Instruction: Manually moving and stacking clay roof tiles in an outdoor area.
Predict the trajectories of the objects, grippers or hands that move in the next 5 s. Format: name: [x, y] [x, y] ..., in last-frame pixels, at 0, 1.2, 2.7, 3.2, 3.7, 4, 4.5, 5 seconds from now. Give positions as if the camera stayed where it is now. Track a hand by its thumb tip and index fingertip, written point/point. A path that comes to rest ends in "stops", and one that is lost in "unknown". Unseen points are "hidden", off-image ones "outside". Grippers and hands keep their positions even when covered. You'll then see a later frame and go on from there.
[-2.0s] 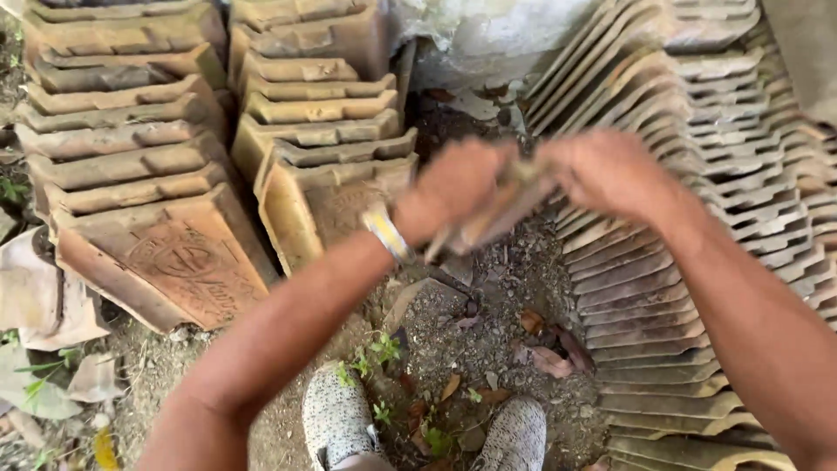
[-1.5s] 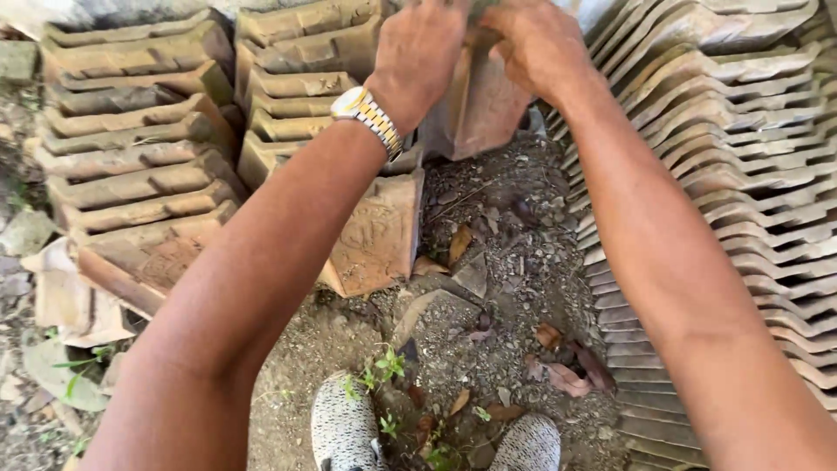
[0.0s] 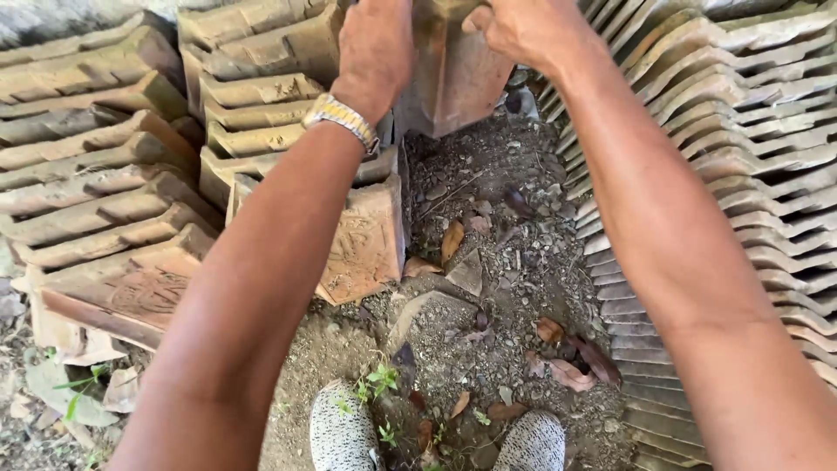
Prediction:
orange clay roof tile: [451, 72] [465, 76] [445, 85] [436, 89] [456, 65] stops
left hand: [390, 40]/[397, 11] [402, 35]/[386, 23] [388, 45]/[381, 42] [377, 40]/[379, 32] [429, 11]/[419, 5] [625, 198]/[646, 158] [806, 367]/[819, 357] outside
right hand: [482, 13]/[476, 9] [526, 58]/outside unknown

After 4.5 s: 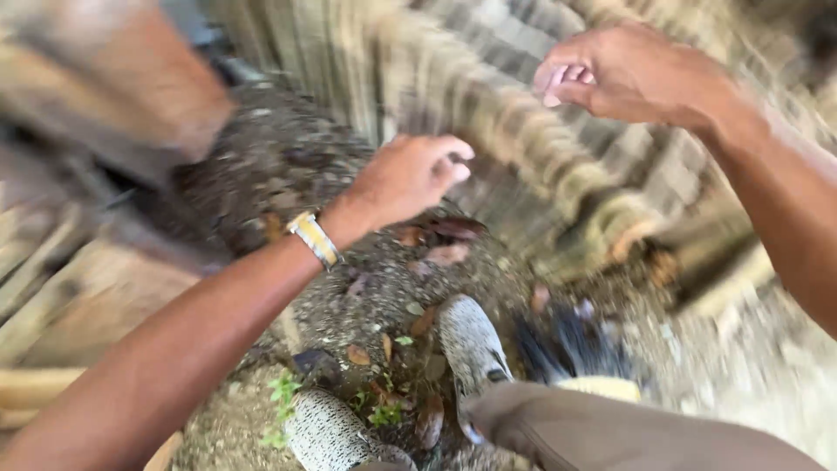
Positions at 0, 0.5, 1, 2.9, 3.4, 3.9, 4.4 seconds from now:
reddish clay roof tile: hidden [639, 222] [684, 240] [101, 157] [103, 153] [107, 171] [111, 146]
left hand: [460, 172]/[469, 155] [647, 238]/[675, 191] [619, 254]/[638, 219] [30, 200]/outside [55, 191]/outside [46, 201]/[32, 203] [323, 159]/[299, 158]
right hand: [550, 93]/[536, 86] [692, 210]/[681, 193] [710, 264]/[719, 243] unknown

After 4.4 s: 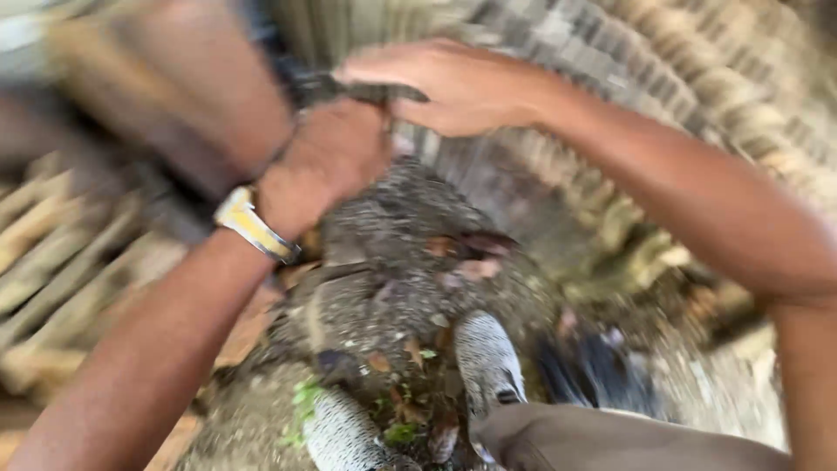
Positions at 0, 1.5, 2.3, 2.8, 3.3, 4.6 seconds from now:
grey-beige clay roof tile: hidden hidden [143, 117] [175, 93] [165, 82] [362, 108]
grey and reddish clay roof tile: hidden [594, 294] hidden hidden hidden [731, 181]
left hand: [405, 148]/[378, 141] [388, 19]/outside [114, 121]/[8, 46] [138, 58]/outside [123, 58]/[35, 2] [679, 241]/[716, 209]

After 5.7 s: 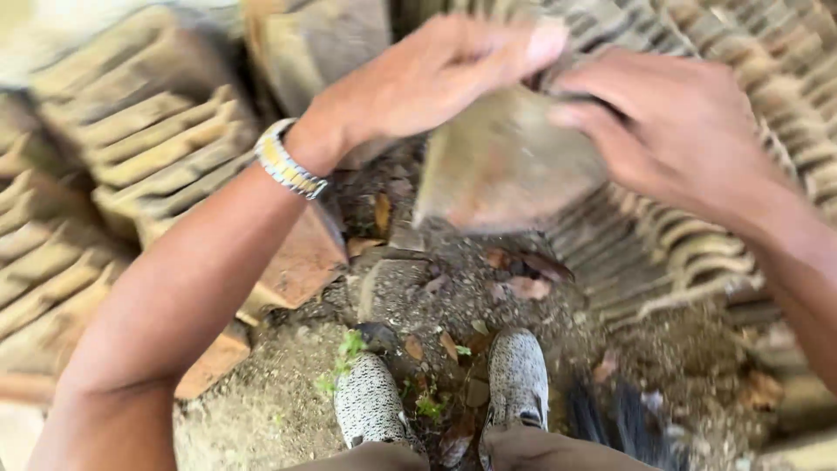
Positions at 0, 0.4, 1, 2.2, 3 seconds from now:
grey and reddish clay roof tile: [510, 160] [351, 96] [349, 103] [356, 86] [356, 81]
left hand: [510, 66]/[551, 61] [312, 82]/[312, 21] [289, 102]/[272, 30] [288, 79]/[252, 41] [292, 79]/[247, 26]
right hand: [563, 117]/[552, 102] [334, 43]/[329, 30] [341, 52]/outside outside outside

